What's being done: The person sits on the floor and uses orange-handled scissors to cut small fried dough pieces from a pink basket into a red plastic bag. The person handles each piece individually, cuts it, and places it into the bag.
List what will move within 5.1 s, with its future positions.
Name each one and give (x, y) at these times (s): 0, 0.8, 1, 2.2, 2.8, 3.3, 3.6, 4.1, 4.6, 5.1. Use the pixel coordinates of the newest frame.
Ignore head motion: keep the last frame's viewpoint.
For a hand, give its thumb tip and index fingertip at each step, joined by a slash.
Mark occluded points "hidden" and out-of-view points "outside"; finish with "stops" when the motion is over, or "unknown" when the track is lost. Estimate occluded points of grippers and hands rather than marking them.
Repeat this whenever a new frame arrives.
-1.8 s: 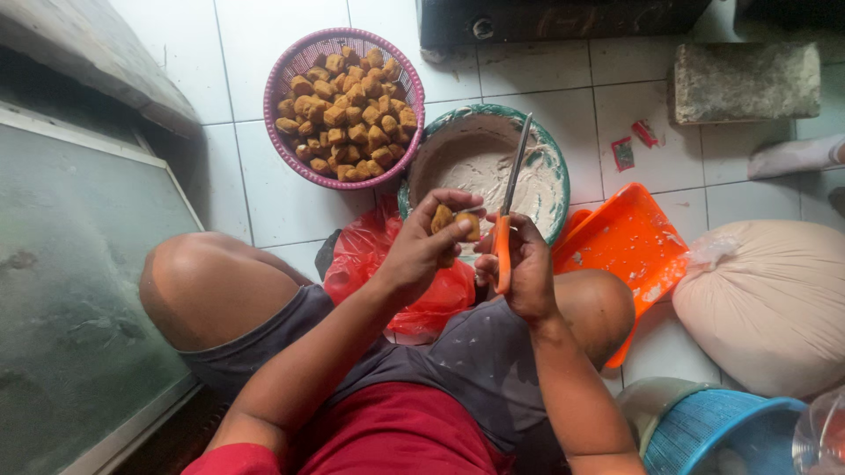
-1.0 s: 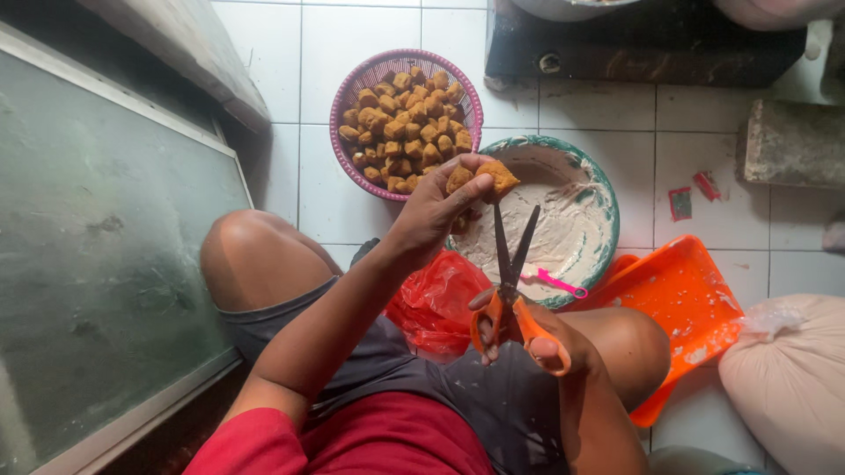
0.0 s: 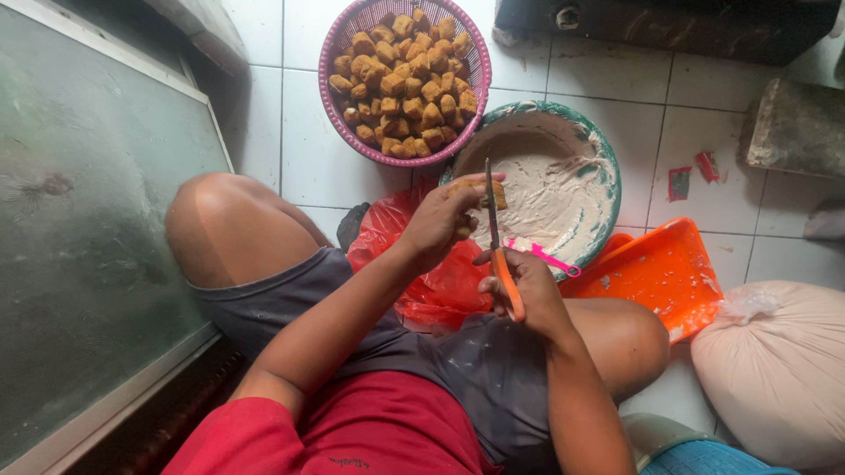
orange-handled scissors: (498, 252) (519, 228) (524, 230) (518, 249) (538, 217) (542, 225) (516, 257) (521, 256) (520, 240) (544, 235)
fried dough piece: hidden hidden hidden hidden (498, 205) (504, 157) (504, 131) (530, 193) (506, 177) hidden
left hand: (476, 192)/(494, 183) (400, 68)/(404, 66) (418, 67)/(418, 64) (525, 208)/(529, 152) (511, 170)/(497, 132) (494, 157)/(509, 154) (487, 131)/(505, 122) (523, 200)/(525, 188) (498, 174)/(515, 159) (434, 83)/(410, 56)
right hand: (482, 280)/(478, 264) (503, 261)/(499, 239) (504, 266)/(501, 241) (503, 283)/(497, 265) (507, 232)/(509, 231) (519, 246)/(511, 231) (547, 306)/(484, 282) (501, 301)/(498, 273) (505, 271)/(498, 256) (513, 258)/(522, 245)

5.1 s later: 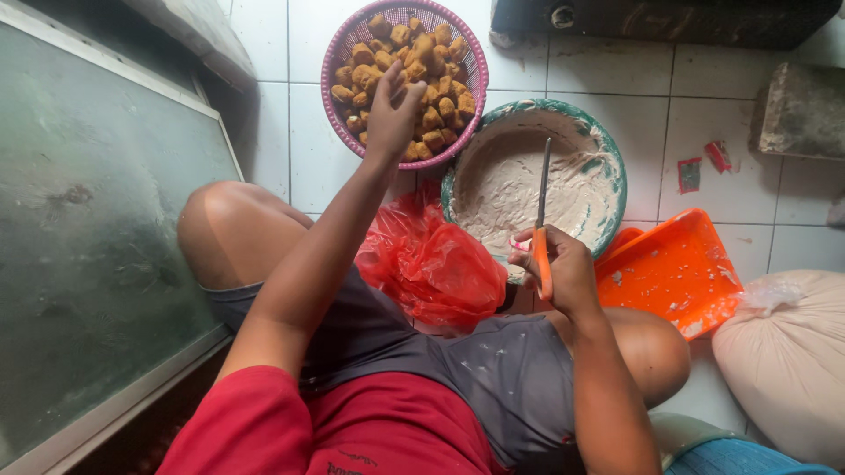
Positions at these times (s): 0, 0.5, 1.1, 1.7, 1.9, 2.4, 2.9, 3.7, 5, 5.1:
orange-handled scissors: (540, 231) (557, 297) (523, 286) (522, 252) (525, 252) (595, 278) (580, 246) (563, 228) (549, 232) (556, 231)
red plastic bag: (429, 264) (446, 261) (440, 251) (440, 237) (437, 237) (448, 241) (455, 241) (453, 240) (453, 233) (453, 233)
fried dough piece: hidden hidden hidden hidden hidden hidden hidden hidden (456, 173) (439, 166)
left hand: (421, 86)/(396, 61) (428, 281)/(421, 278) (430, 281)/(424, 278) (433, 278)/(429, 274) (447, 264)/(446, 259) (453, 255)/(455, 250) (437, 254)/(441, 247) (431, 264)/(440, 263) (448, 168)/(465, 175) (435, 149)/(447, 153)
right hand: (510, 256)/(519, 243) (542, 276)/(540, 276) (514, 266)/(514, 267) (518, 233)/(517, 231) (510, 232)/(516, 232) (564, 279)/(578, 265) (542, 246)/(554, 248) (529, 229)/(533, 226) (524, 256)/(515, 247) (538, 245)/(523, 243)

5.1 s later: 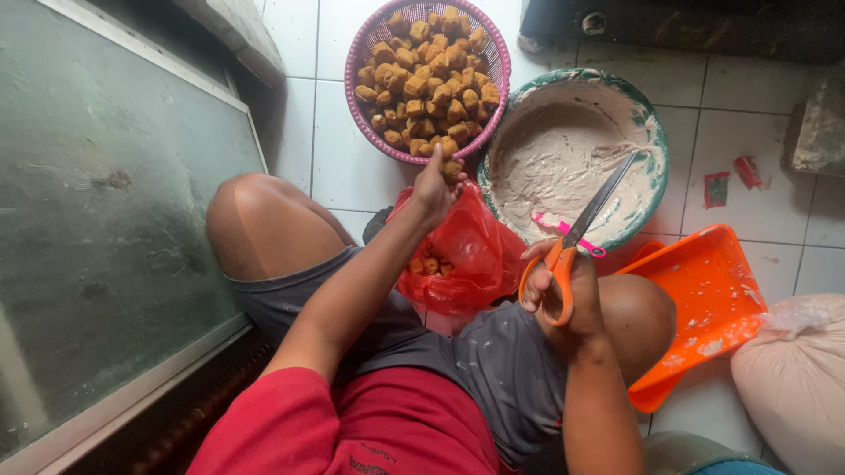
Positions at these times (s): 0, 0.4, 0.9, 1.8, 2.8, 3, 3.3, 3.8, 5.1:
orange-handled scissors: (565, 245) (522, 267) (526, 261) (520, 250) (489, 222) (496, 230) (472, 237) (480, 255) (553, 263)
red plastic bag: (456, 257) (456, 257) (456, 257) (456, 257) (444, 232) (446, 236) (422, 237) (421, 239) (440, 257)
fried dough piece: (450, 170) (504, 144) (534, 201) (427, 131) hidden hidden hidden hidden hidden
left hand: (447, 152)/(459, 157) (488, 140)/(510, 134) (538, 207)/(546, 179) (436, 135)/(429, 128) (460, 253)/(464, 255) (451, 247)/(463, 241) (445, 235)/(450, 228) (448, 228)/(446, 216) (443, 207)/(446, 195)
right hand: (545, 259)/(530, 255) (542, 319)/(483, 278) (500, 302)/(497, 282) (486, 266)/(504, 274) (470, 243)/(504, 226) (485, 236)/(506, 231) (444, 251)/(460, 243) (438, 279)/(444, 250) (512, 288)/(514, 245)

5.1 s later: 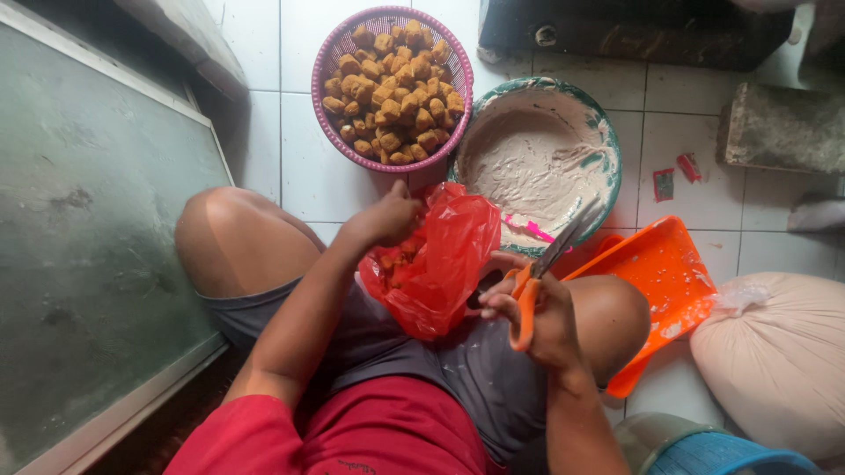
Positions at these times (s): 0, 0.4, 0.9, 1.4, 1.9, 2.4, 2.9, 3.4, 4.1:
orange-handled scissors: (535, 274) (491, 283) (494, 305) (483, 300) (490, 255) (492, 257) (537, 264) (467, 307) (483, 297)
fried dough piece: hidden (462, 174) (486, 229) (484, 244) (420, 196) hidden hidden hidden hidden
fried dough piece: hidden hidden (448, 224) (449, 256) (464, 253) (477, 250) (488, 247) (455, 194) (482, 247)
left hand: (424, 221)/(426, 209) (454, 171)/(472, 141) (491, 244)/(495, 156) (494, 273)/(508, 210) (423, 192)/(418, 181) (441, 189)/(428, 158) (491, 255)/(494, 243) (441, 196)/(460, 192) (490, 275)/(484, 229)
right hand: (497, 301)/(496, 258) (525, 342)/(443, 290) (536, 360)/(448, 321) (463, 315)/(453, 308) (460, 274)/(462, 270) (459, 274)/(468, 270) (495, 270)/(503, 265) (498, 369)/(433, 330) (459, 327)/(463, 313)

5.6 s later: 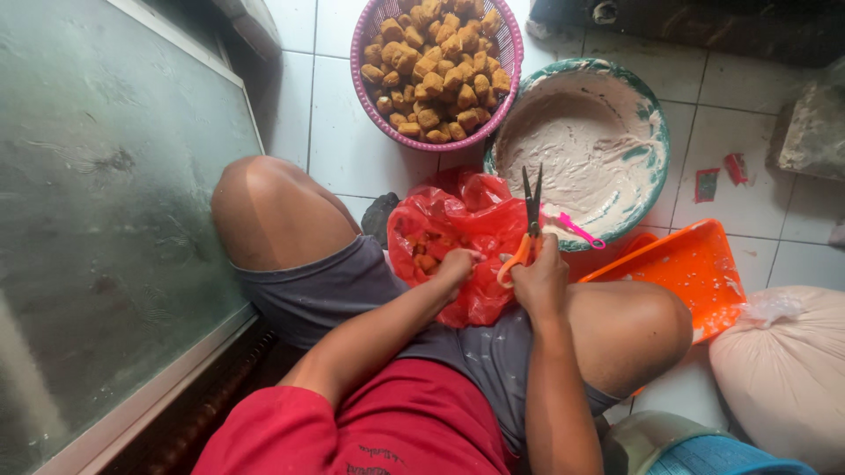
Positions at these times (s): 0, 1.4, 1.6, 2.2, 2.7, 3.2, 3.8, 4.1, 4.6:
orange-handled scissors: (531, 234) (598, 282) (592, 282) (612, 305) (513, 289) (531, 264) (594, 244) (531, 293) (535, 285)
red plastic bag: (459, 247) (492, 287) (492, 283) (494, 264) (447, 255) (466, 269) stops
fried dough piece: hidden hidden hidden hidden hidden hidden (532, 197) (535, 163) (552, 221)
fried dough piece: hidden hidden hidden hidden hidden hidden (496, 194) (498, 199) (512, 218)
left hand: (469, 253)/(480, 254) (484, 241)/(490, 253) (498, 239)/(505, 252) (414, 186)/(423, 198) (412, 182)/(428, 193) (453, 207)/(450, 203) (529, 193)/(532, 192) (516, 156)/(536, 161) (550, 225)/(551, 223)
right hand: (506, 254)/(535, 239) (549, 296)/(551, 246) (548, 280)/(552, 252) (553, 287)/(584, 282) (513, 318)/(530, 294) (522, 269)/(511, 256) (556, 247)/(566, 224) (555, 354)/(484, 301) (524, 325)/(490, 294)

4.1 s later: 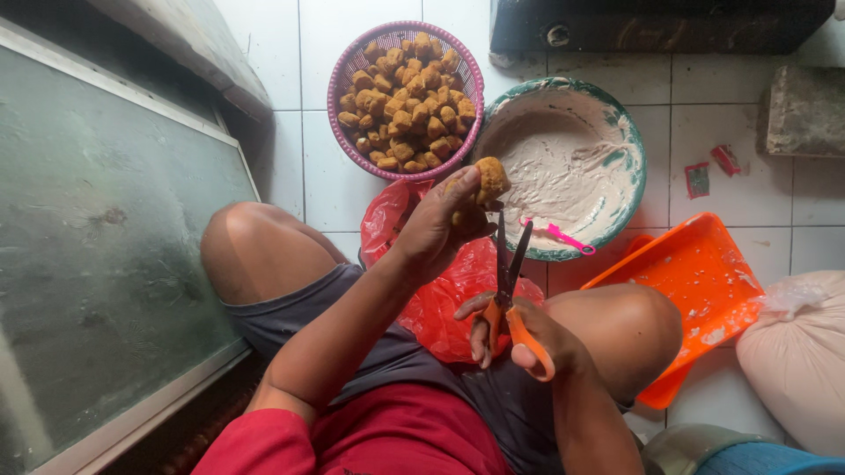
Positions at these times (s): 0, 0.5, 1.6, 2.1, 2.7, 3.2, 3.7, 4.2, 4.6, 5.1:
orange-handled scissors: (503, 300) (507, 292) (508, 261) (513, 260) (511, 267) (505, 313) (505, 300) (516, 268) (546, 259) (499, 307)
fried dough piece: (490, 178) (512, 229) (402, 150) hidden hidden hidden hidden hidden hidden hidden
fried dough piece: (461, 215) (475, 231) (423, 181) (445, 205) (466, 192) (483, 220) (496, 269) hidden hidden hidden
fried dough piece: hidden hidden hidden hidden hidden (449, 224) (461, 262) (490, 259) (508, 257) (468, 184)
left hand: (468, 174)/(492, 176) (509, 233)/(513, 232) (414, 155)/(425, 160) (433, 175)/(440, 160) (469, 195)/(479, 185) (488, 235)/(496, 216) (494, 279)/(494, 268) (425, 179)/(410, 169) (500, 252)/(517, 225) (460, 192)/(470, 176)
right hand: (526, 356)/(465, 313) (497, 331)/(469, 305) (492, 279)/(487, 278) (483, 278)/(489, 275) (507, 308)/(481, 284) (546, 358)/(468, 339) (501, 342)/(482, 330) (492, 294)/(494, 291) (509, 269)/(506, 264) (543, 366)/(460, 333)

